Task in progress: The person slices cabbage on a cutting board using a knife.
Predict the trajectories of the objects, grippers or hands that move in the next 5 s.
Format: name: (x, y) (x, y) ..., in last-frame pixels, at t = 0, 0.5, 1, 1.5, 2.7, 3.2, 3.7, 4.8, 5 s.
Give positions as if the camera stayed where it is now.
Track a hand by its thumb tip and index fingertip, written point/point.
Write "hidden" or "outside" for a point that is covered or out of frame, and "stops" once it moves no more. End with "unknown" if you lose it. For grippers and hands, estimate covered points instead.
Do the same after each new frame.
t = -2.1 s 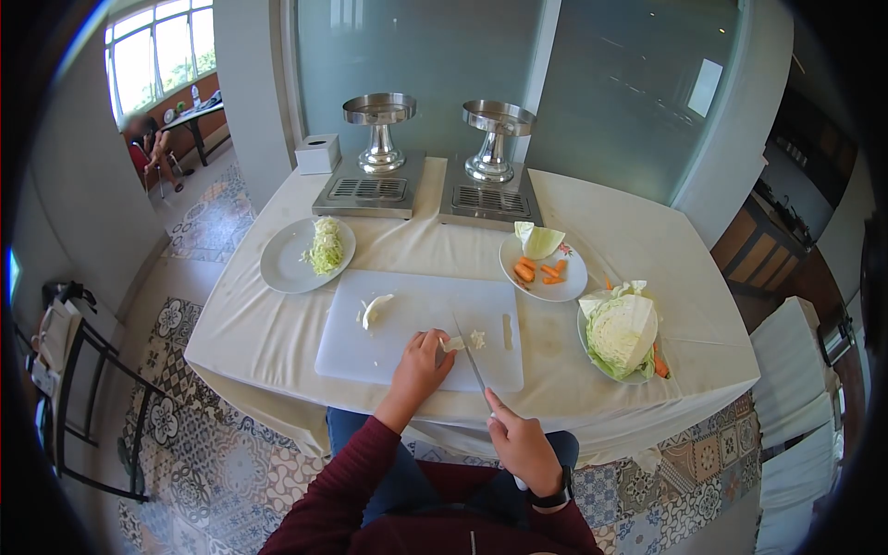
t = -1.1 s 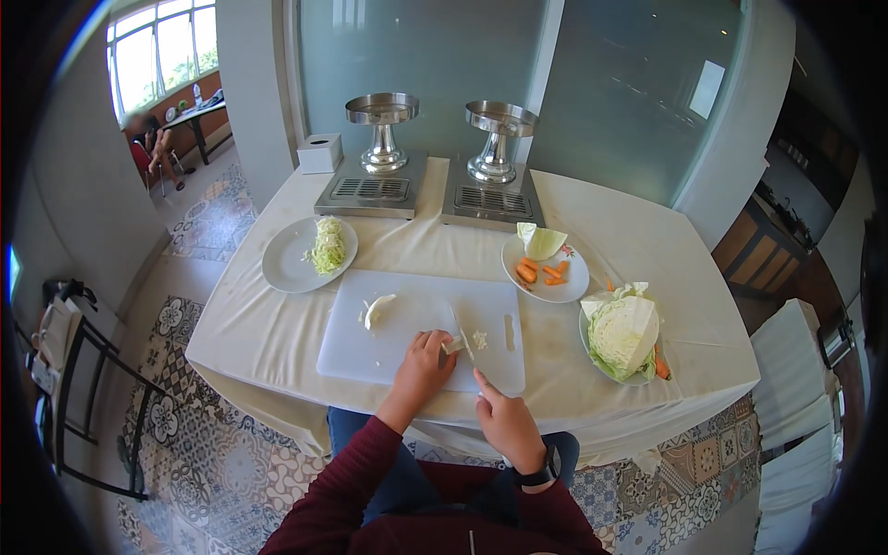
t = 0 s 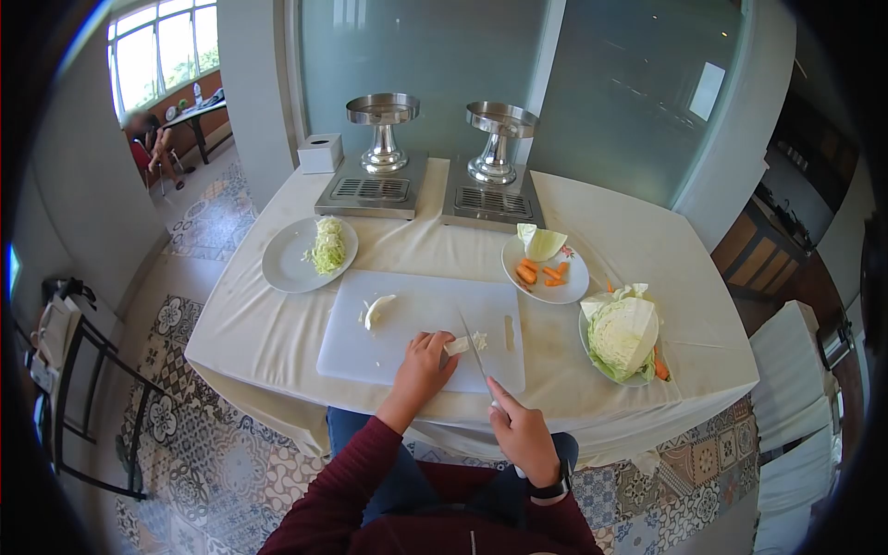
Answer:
right hand: (493, 411)/(494, 378) (489, 412)/(489, 380) (489, 413)/(489, 382) (491, 414)/(488, 382) (494, 413)/(494, 383) (493, 414)/(492, 380) (489, 415)/(488, 382) (493, 429)/(493, 397) (494, 430)/(493, 398)

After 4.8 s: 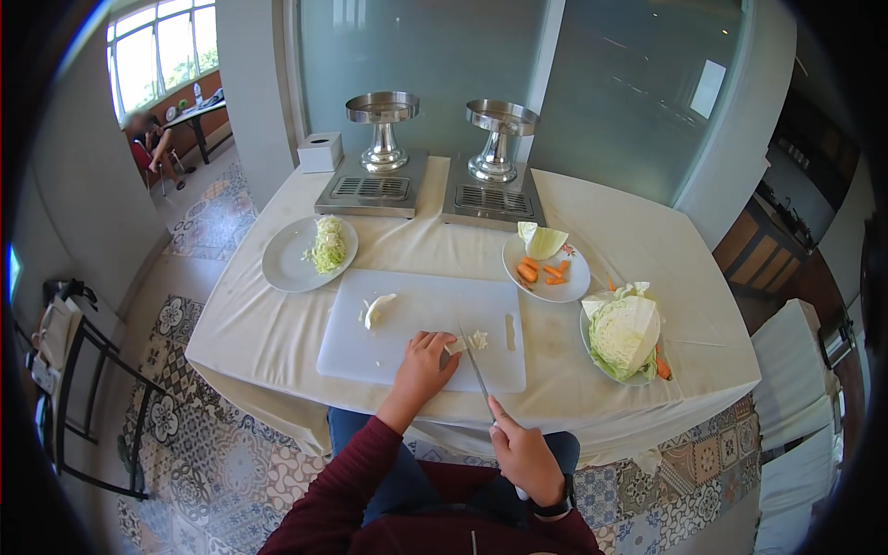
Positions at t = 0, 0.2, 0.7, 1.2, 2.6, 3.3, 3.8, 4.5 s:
right hand: (494, 429)/(493, 397) (494, 430)/(493, 398) (487, 410)/(486, 381) (483, 407)/(482, 376) (494, 423)/(493, 390) (494, 426)/(493, 392) (491, 422)/(490, 391) (487, 414)/(486, 384)

